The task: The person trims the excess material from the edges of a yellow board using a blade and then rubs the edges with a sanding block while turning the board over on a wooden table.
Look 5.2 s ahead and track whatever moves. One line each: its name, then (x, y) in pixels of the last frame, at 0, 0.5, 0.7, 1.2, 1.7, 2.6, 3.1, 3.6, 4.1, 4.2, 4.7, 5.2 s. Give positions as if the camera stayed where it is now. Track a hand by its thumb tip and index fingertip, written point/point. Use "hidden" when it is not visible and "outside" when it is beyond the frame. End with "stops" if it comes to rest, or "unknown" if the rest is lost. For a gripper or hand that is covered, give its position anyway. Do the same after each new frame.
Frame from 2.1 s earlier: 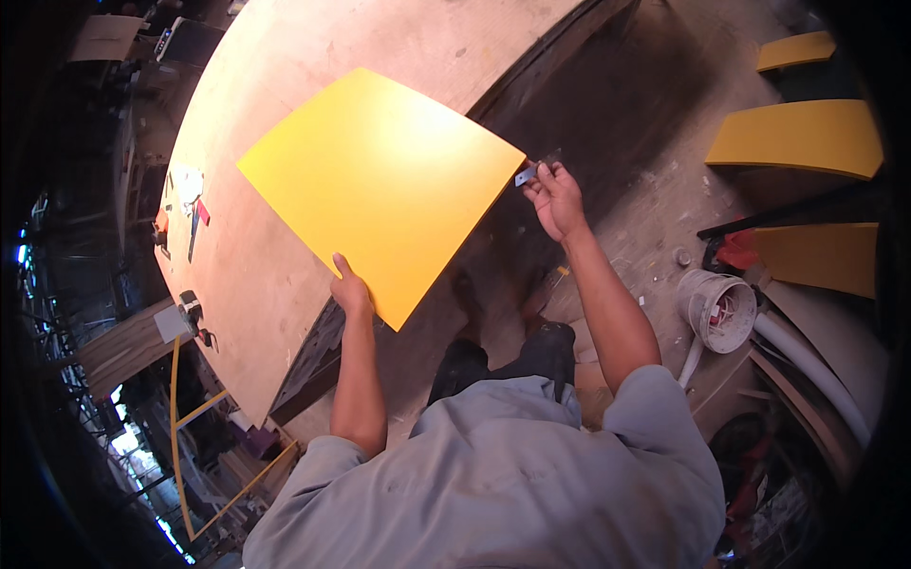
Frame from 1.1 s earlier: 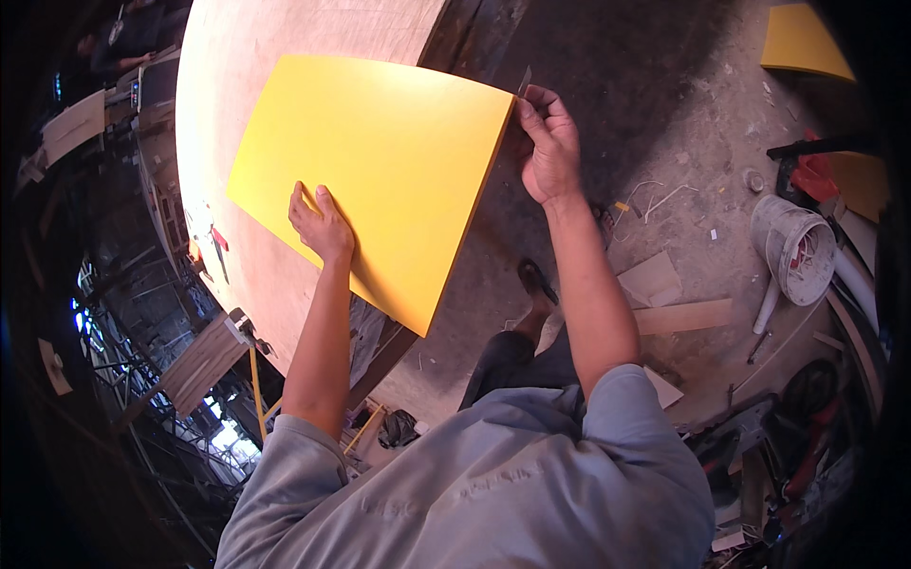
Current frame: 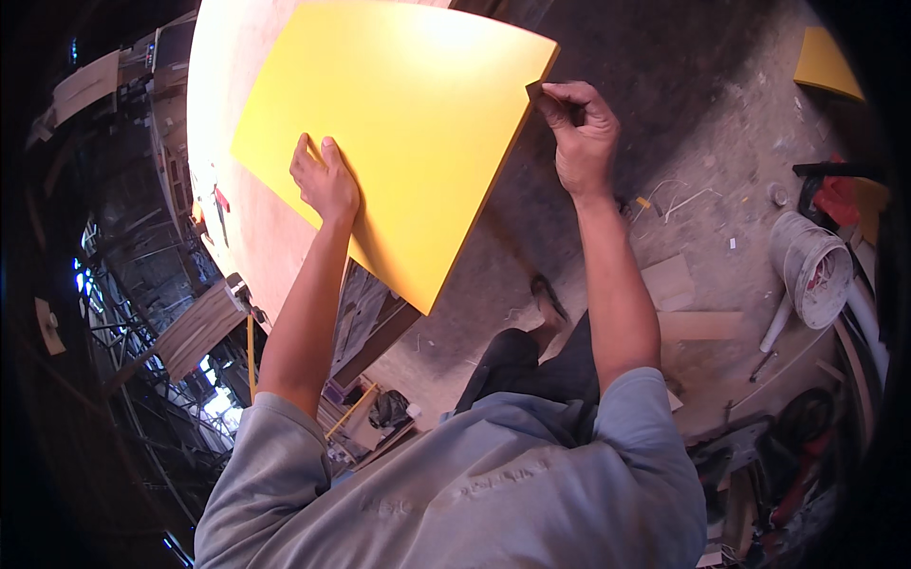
yellow board: (399, 135) (403, 148) (398, 151) (398, 142) (400, 147) (398, 150) (404, 149) (392, 125) (363, 130) (361, 123) (349, 120) (341, 137)
metal blade: (538, 91) (468, 232) (447, 271) (441, 284) (442, 282) (444, 288) (446, 291) (688, 285) (723, 322) (731, 276) (533, 2) outside
left hand: (327, 140)/(304, 138) (331, 122)/(302, 122) (329, 126)/(302, 126) (331, 127)/(303, 130) (330, 132)/(302, 134) (331, 130)/(303, 134) (333, 130)/(303, 132) (341, 133)/(308, 118) (441, 302)/(414, 263) (405, 291)/(363, 267) (361, 200)/(369, 222) (317, 205)/(351, 206)
right hand: (537, 100)/(544, 91) (471, 234)/(473, 231) (452, 272)/(453, 271) (443, 287)/(446, 283) (444, 290)/(446, 283) (443, 299)/(445, 291) (443, 303)/(444, 301) (687, 297)/(701, 292) (717, 318)/(711, 323) (729, 231)/(721, 237) outside/(531, 11) outside

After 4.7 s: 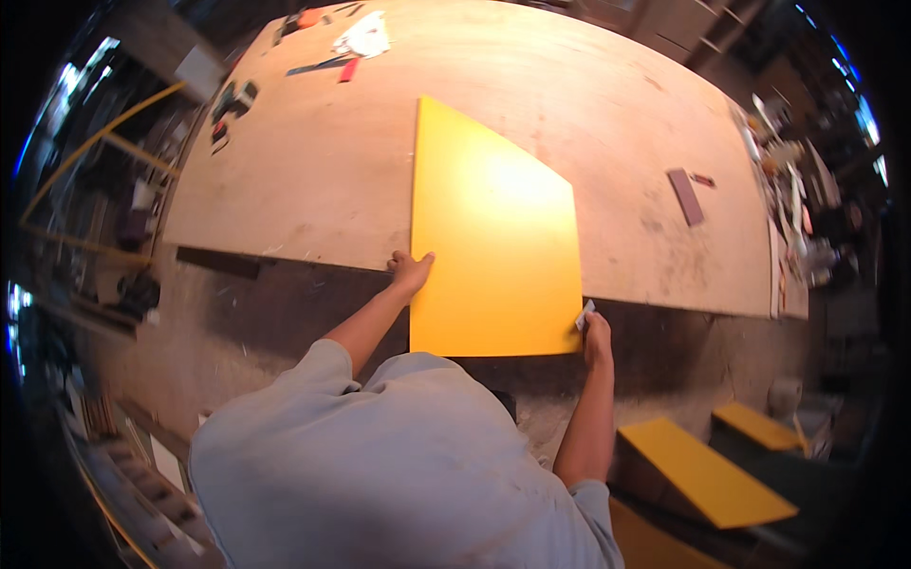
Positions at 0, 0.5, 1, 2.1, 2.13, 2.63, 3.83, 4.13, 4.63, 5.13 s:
yellow board: (495, 242) (486, 243) (567, 76) (498, 115) (498, 117) (527, 97) (550, 90) stops
metal blade: (585, 314) (593, 306) (676, 253) (623, 266) (621, 267) (627, 243) outside stops
left hand: (430, 254)/(402, 256) (415, 221)/(410, 238) (412, 91)/(427, 100) (408, 71)/(443, 66) (413, 68)/(449, 64) (440, 31)/(479, 43) outside outside stops
right hand: (587, 312)/(580, 315) (597, 303)/(591, 309) (677, 253)/(666, 258) (615, 269)/(602, 268) (613, 270)/(601, 270) (627, 246)/(615, 248) unknown

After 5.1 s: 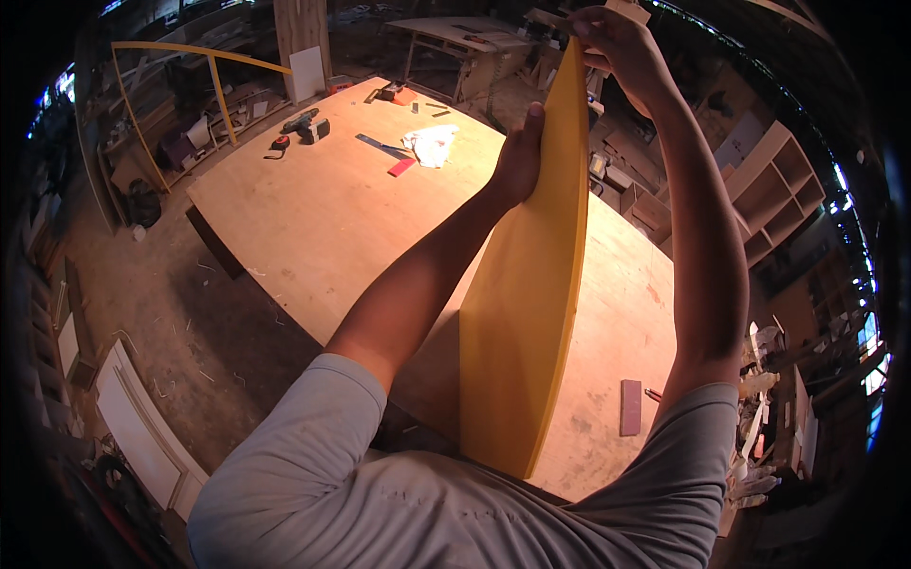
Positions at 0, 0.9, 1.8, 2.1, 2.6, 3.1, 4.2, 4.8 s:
metal blade: (562, 24) (556, 17) (554, 21) (552, 22) (549, 21) (546, 23) (542, 28) (542, 38)
right hand: (576, 23)/(573, 23) (581, 20)/(570, 19) (577, 24)/(569, 21) (573, 25)/(565, 22) (571, 21)/(563, 18) (566, 24)/(558, 19) (563, 30)/(555, 25) (566, 41)/(560, 35)

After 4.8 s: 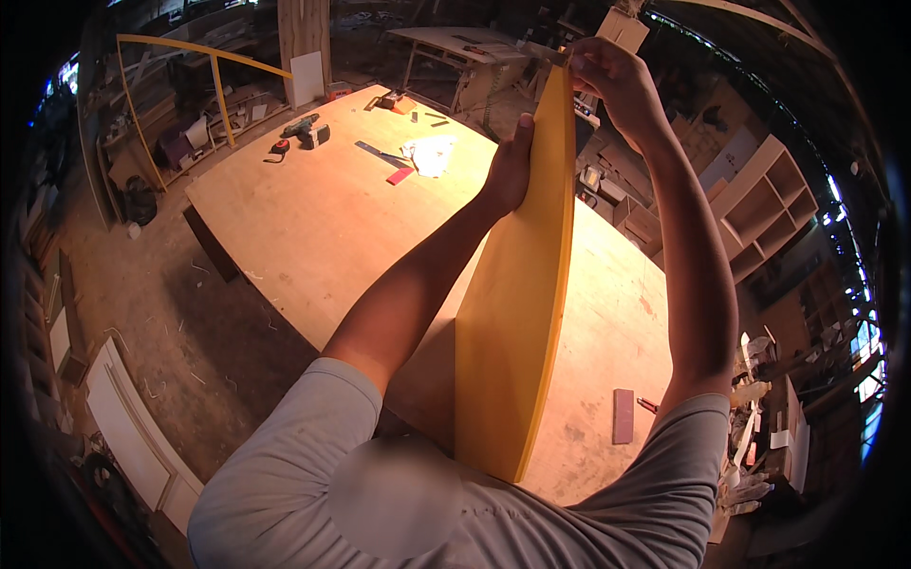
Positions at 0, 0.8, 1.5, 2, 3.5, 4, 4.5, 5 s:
yellow board: (521, 289) (523, 289) (520, 288) (514, 311) (502, 358) stops
metal blade: (548, 54) (550, 105) (547, 197) (535, 280) (516, 453) (514, 473) (518, 464) (522, 461)
left hand: (522, 114)/(547, 158) (526, 114)/(556, 152) (520, 112)/(555, 148) (521, 112)/(544, 143) (545, 102)/(567, 133) (547, 101)/(571, 132) (547, 101)/(570, 129) (547, 100)/(562, 127)
right hand: (571, 58)/(566, 52) (581, 111)/(573, 104) (575, 202)/(571, 192) (569, 279)/(565, 270) (548, 449)/(548, 446) (542, 471)/(542, 468) (548, 465)/(551, 461) (539, 470)/(550, 467)

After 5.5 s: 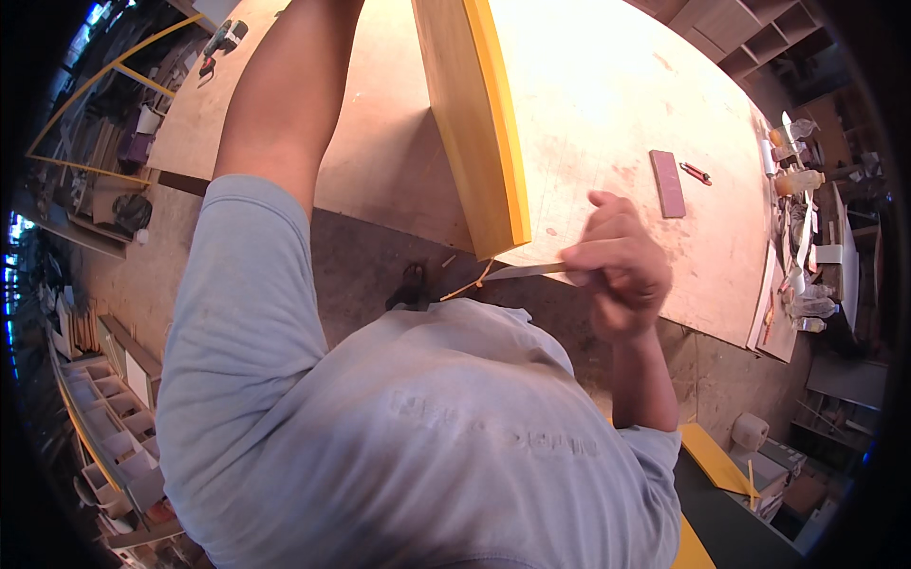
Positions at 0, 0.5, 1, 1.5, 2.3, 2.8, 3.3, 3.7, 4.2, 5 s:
yellow board: (477, 121) (462, 31) (464, 33) (406, 28) (372, 13) (381, 15) (384, 15) (384, 17) (390, 15) (393, 11)
metal blade: (524, 270) (621, 207) (592, 198) outside hidden hidden hidden hidden hidden hidden
right hand: (557, 264)/(561, 252) (626, 223)/(618, 218) (591, 208)/(595, 201) (540, 2)/outside unknown

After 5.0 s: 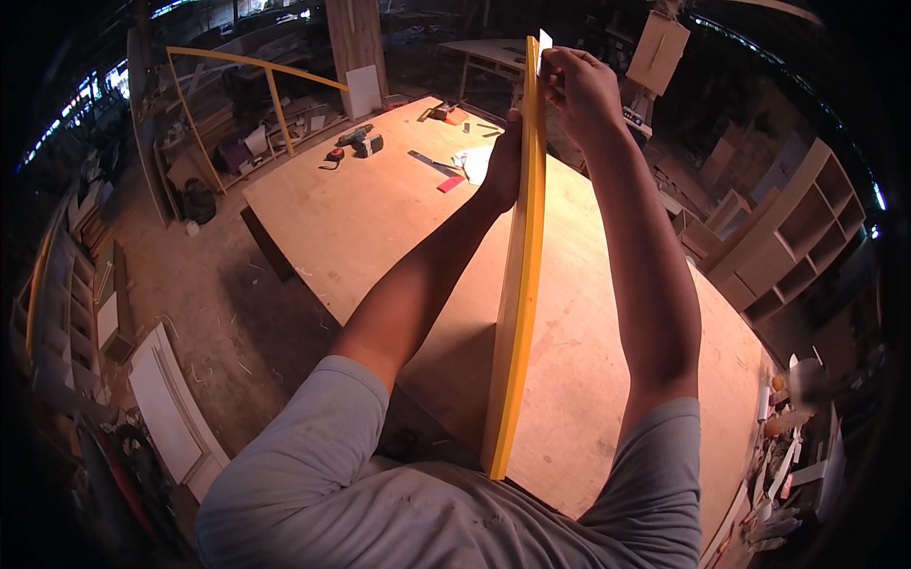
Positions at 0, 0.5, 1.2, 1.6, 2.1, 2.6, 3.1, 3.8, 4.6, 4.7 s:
yellow board: (522, 263) (525, 263) (522, 264) (526, 265) (525, 267) (528, 265) (524, 264) (517, 265) (521, 281) (521, 284)
metal blade: (544, 47) (544, 37) (532, 29) (529, 24) (527, 32) (535, 24) (531, 47) (520, 70) (528, 191) (529, 197)
right hand: (550, 50)/(544, 50) (550, 48)/(547, 44) (547, 42)/(538, 37) (543, 37)/(535, 27) (546, 43)/(538, 33) (551, 35)/(545, 28) (548, 60)/(542, 50) (541, 82)/(535, 73) (552, 200)/(548, 193) (553, 207)/(549, 200)

